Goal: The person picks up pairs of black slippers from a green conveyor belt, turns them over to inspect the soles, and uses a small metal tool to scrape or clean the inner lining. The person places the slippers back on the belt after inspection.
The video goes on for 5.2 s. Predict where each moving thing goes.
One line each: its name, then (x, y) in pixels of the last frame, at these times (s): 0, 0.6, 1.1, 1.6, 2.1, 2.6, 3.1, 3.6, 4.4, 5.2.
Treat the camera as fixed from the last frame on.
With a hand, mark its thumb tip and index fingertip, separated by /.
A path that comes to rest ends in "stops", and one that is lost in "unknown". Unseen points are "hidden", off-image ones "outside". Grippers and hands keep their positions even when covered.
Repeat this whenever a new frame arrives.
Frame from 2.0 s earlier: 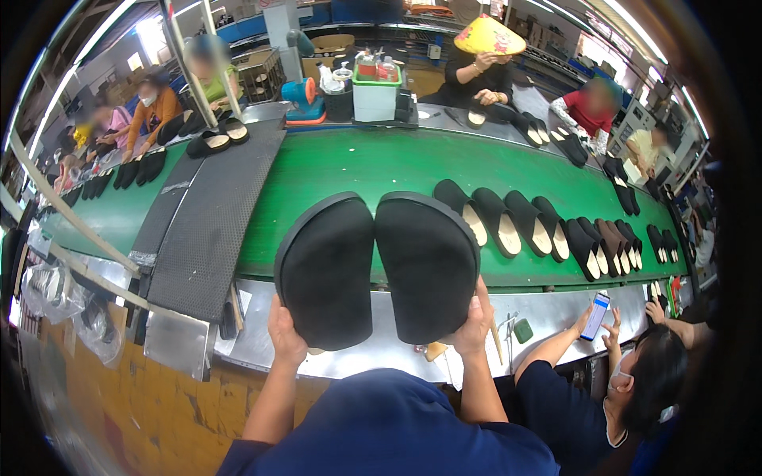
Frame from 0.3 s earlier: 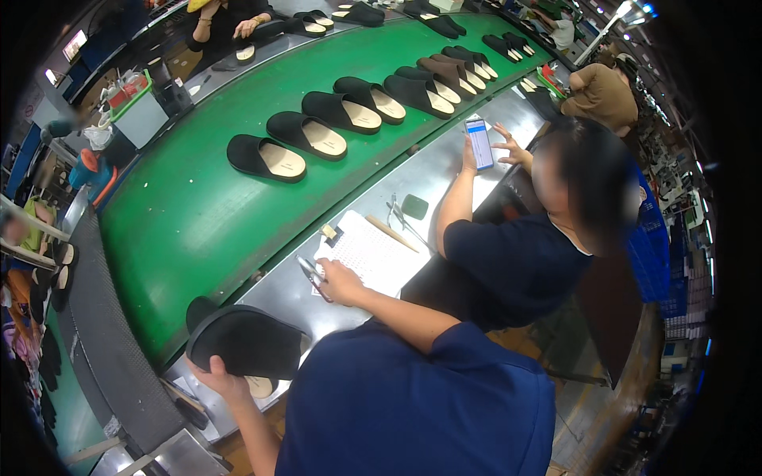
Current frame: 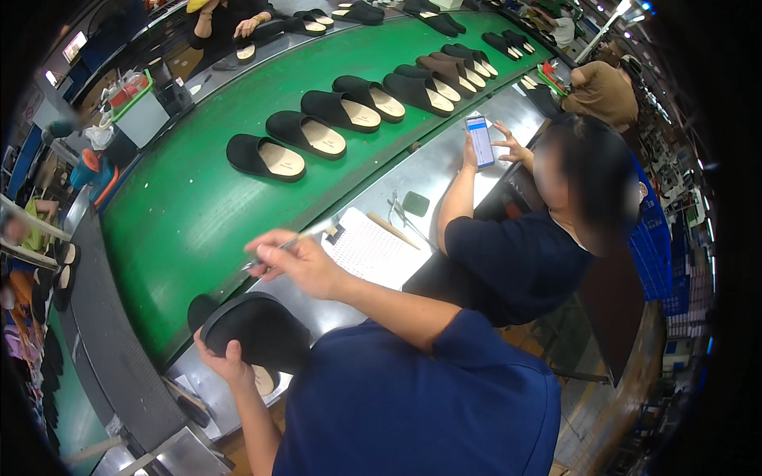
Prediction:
black slipper with beige insole: (204, 315) (204, 315) (204, 315) (204, 315) (204, 315) (204, 315) (204, 315) (204, 315) (204, 315) (230, 344)
black slipper with beige insole: (257, 334) (283, 324) (291, 326) (292, 305) (225, 281) (272, 279) (276, 282) (289, 293) (276, 297) (277, 321)
clear ballpoint pen: (272, 252) (316, 260) (306, 272) (341, 248) (357, 243) (322, 334) (322, 338) (299, 259) (312, 243) (316, 277)
left hand: (231, 341)/(208, 321) (250, 338)/(220, 324) (259, 337)/(228, 322) (270, 335)/(247, 314) (186, 360)/(202, 309) (225, 320)/(263, 301) (229, 322)/(265, 303) (249, 331)/(259, 301) (235, 311)/(254, 298) (260, 339)/(245, 339)
right hand: (262, 253)/(254, 251) (269, 282)/(266, 285) (249, 305)/(251, 303) (298, 256)/(293, 259) (313, 246)/(306, 236) (278, 351)/(273, 346) (284, 366)/(280, 359) (247, 300)/(247, 290) (308, 267)/(328, 260) (312, 293)/(314, 288)

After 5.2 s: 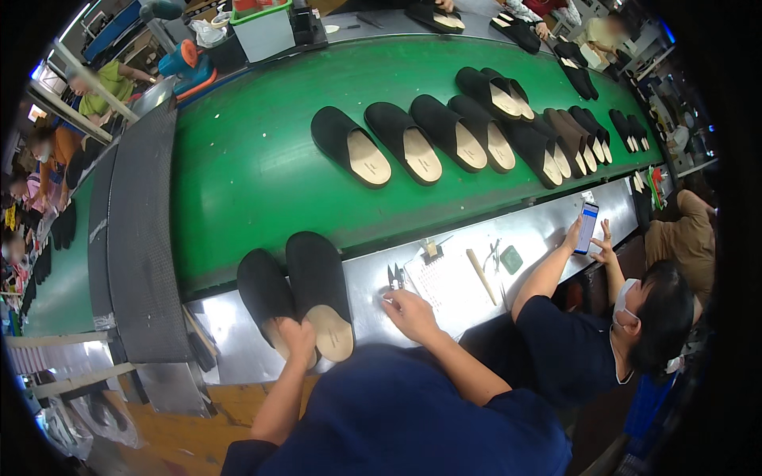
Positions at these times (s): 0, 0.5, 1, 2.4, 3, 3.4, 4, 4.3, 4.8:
black slipper with beige insole: (269, 303) (81, 197) (107, 195) stops
black slipper with beige insole: (320, 295) (91, 179) (120, 157) stops
black slipper with beige insole: (351, 146) (351, 146) (353, 133) (286, 418) outside outside (288, 390) (287, 399) (285, 428)
black slipper with beige insole: (404, 143) (404, 143) (399, 135) (405, 232) (375, 293) (363, 309) (364, 296) (365, 305) (363, 303)
clear ballpoint pen: (391, 283) (408, 296) stops
left hand: (306, 317)/(289, 309) (79, 193)/(73, 204) (352, 173)/(333, 177) (273, 317)/(239, 294) (274, 341)/(284, 308) (259, 346)/(284, 319) (288, 322)/(293, 313) (287, 323)/(294, 314) (274, 323)/(269, 315)
right hand: (386, 304)/(389, 299) (392, 268)/(394, 264) (421, 171)/(436, 158) (427, 265)/(440, 235) (399, 287)/(373, 284) (395, 289)/(364, 296) (392, 283)/(376, 275) (394, 287)/(380, 281) (389, 292)/(377, 284)

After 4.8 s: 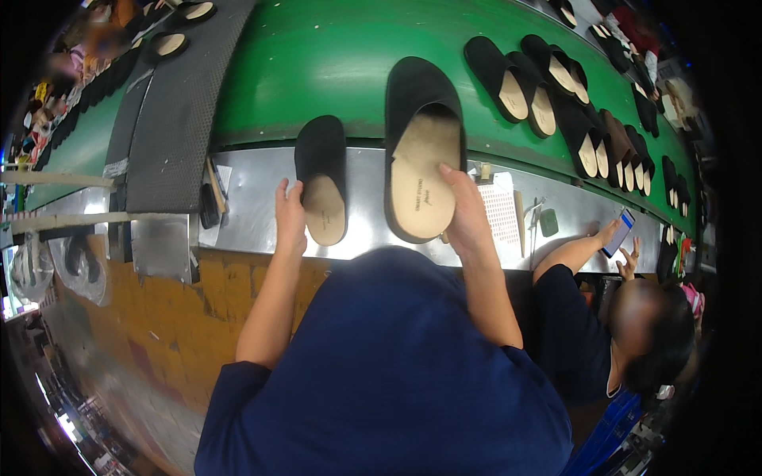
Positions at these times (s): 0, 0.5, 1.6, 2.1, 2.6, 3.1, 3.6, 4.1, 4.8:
black slipper with beige insole: (424, 149) (346, 186) (401, 195) (406, 200) (424, 213) (413, 205) (371, 173) (353, 191) (346, 191)
tan rubber cleaning block: hidden hidden (477, 187) (480, 204) (554, 166) (554, 149) (477, 204) (489, 213) (489, 213)
left hand: (299, 183)/(293, 180) (313, 132)/(318, 123) (395, 185)/(374, 135) (410, 190)/(389, 139) (417, 202)/(398, 149) (411, 205)/(380, 151) (318, 119)/(330, 99) (312, 110)/(290, 55) (267, 76)/(287, 62)
right hand: (443, 167)/(429, 162) (444, 223)/(461, 207) (457, 177)/(475, 137) (472, 176)/(492, 143) (547, 151)/(561, 125) (531, 137)/(554, 110) (472, 201)/(479, 191) (371, 271)/(411, 179) (377, 271)/(394, 185)

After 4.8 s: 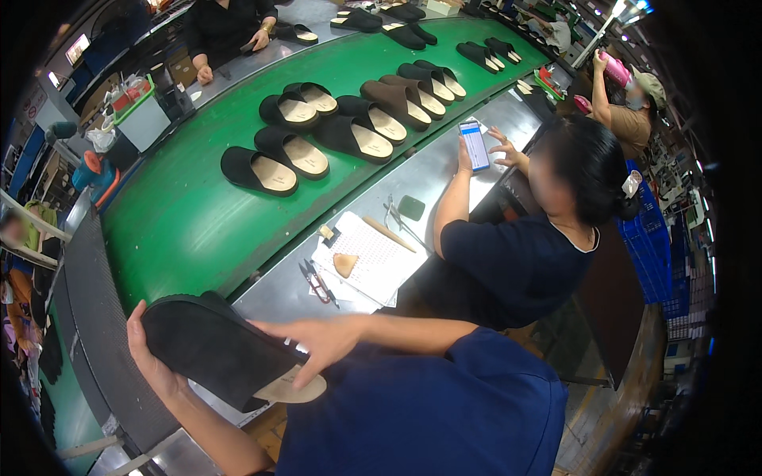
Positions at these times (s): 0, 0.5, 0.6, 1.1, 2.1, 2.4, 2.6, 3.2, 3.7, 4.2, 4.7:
black slipper with beige insole: (226, 349) (223, 324) (244, 313) (244, 323) (244, 335) (242, 346) (245, 351) (248, 356) (247, 354) (222, 335) (220, 316)
clear ballpoint pen: (324, 284) (324, 284) (324, 284) (325, 280) (328, 273) (330, 273) (308, 259) (282, 304) (283, 293) (301, 306) (292, 296)
tan rubber cleaning block: (344, 263) (345, 262) (347, 257) (245, 321) (353, 265) stops
left hand: (135, 319)/(139, 298) (147, 323)/(145, 311) (201, 314)/(199, 304) (219, 327)/(221, 310) (196, 336)/(205, 325) (192, 348)/(203, 336) (201, 351)/(210, 338) (225, 358)/(227, 344) (222, 360)/(225, 346) (143, 338)/(148, 311) (191, 336)/(209, 308)
right hand: (290, 378)/(248, 321) (344, 269)/(353, 253) (347, 261)/(355, 250) (251, 317)/(246, 309) (337, 298)/(336, 277) (336, 289)/(338, 277) (291, 266)/(294, 260) (253, 334)/(253, 325) (256, 323)/(251, 312) (258, 307)/(254, 309) (266, 292)/(260, 282)

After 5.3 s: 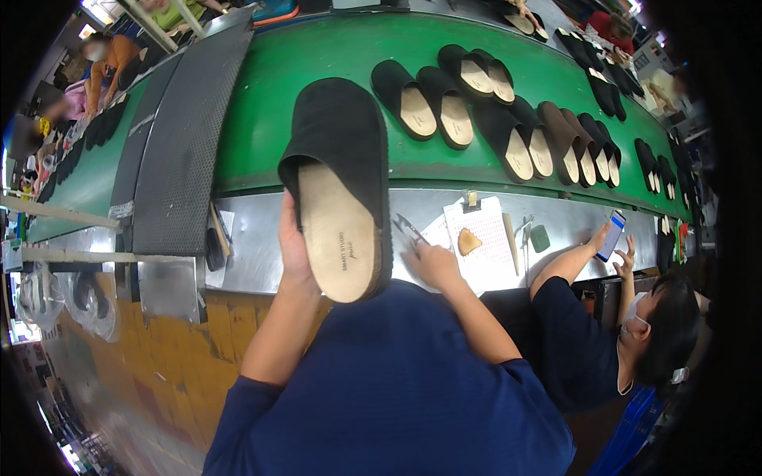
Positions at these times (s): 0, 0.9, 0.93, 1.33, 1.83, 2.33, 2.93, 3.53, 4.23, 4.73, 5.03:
black slipper with beige insole: (339, 188) (257, 206) (262, 209) (293, 223) (261, 224) (248, 238) (244, 241) (253, 244) (335, 246) (387, 327) (389, 331)
clear ballpoint pen: (411, 242) (436, 257) stops
small metal nippers: (524, 228) (533, 226) (532, 226) (543, 218) (480, 189) (356, 227) (341, 273) (403, 300) (477, 240) (462, 300) (457, 302)
left hand: (284, 190)/(325, 171) (261, 227)/(283, 194) (265, 229)/(287, 198) (306, 248)/(318, 229) (304, 254)/(300, 225) (311, 263)/(293, 232) (325, 270)/(303, 241) (334, 272)/(308, 243) (398, 342)/(398, 319) (396, 299)/(389, 293) (397, 298)/(393, 293)
right hand: (405, 257)/(418, 257) (524, 229)/(529, 232) (523, 228)/(529, 231) (543, 211)/(543, 213) (500, 183)/(484, 175) (412, 232)/(402, 217) (389, 246)/(436, 253) (408, 259)/(436, 263) (409, 260)/(437, 235) (437, 328)/(456, 299) (458, 306)/(477, 294)

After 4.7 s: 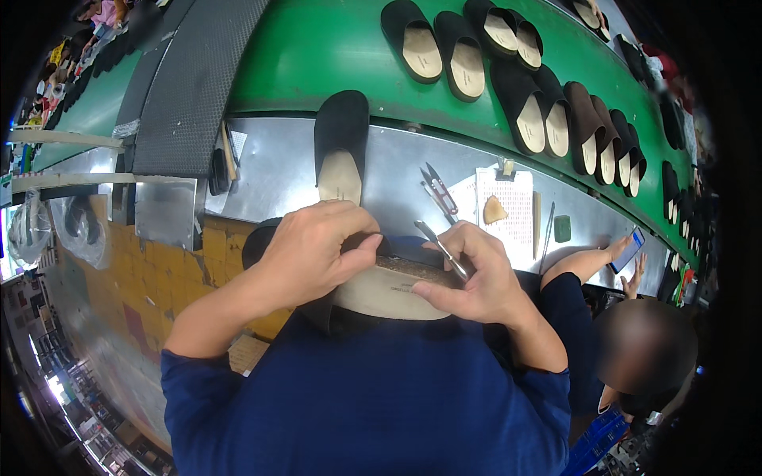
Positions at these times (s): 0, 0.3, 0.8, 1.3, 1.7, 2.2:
black slipper with beige insole: (357, 274) (360, 279) (360, 291) (365, 294) (367, 296) (368, 301)
small metal nippers: (442, 249) (433, 255) (439, 268) (473, 271) (448, 277) (428, 282)
left hand: (374, 242)/(368, 234) (377, 242)/(373, 236) (393, 256)/(383, 253) (390, 258)/(383, 256) (396, 263)/(387, 260) (403, 266)/(392, 265)
right hand: (416, 289)/(446, 260) (445, 269)/(471, 259) (457, 282)/(476, 284) (481, 277)/(505, 276) (462, 292)/(480, 289) (462, 299)/(468, 297)

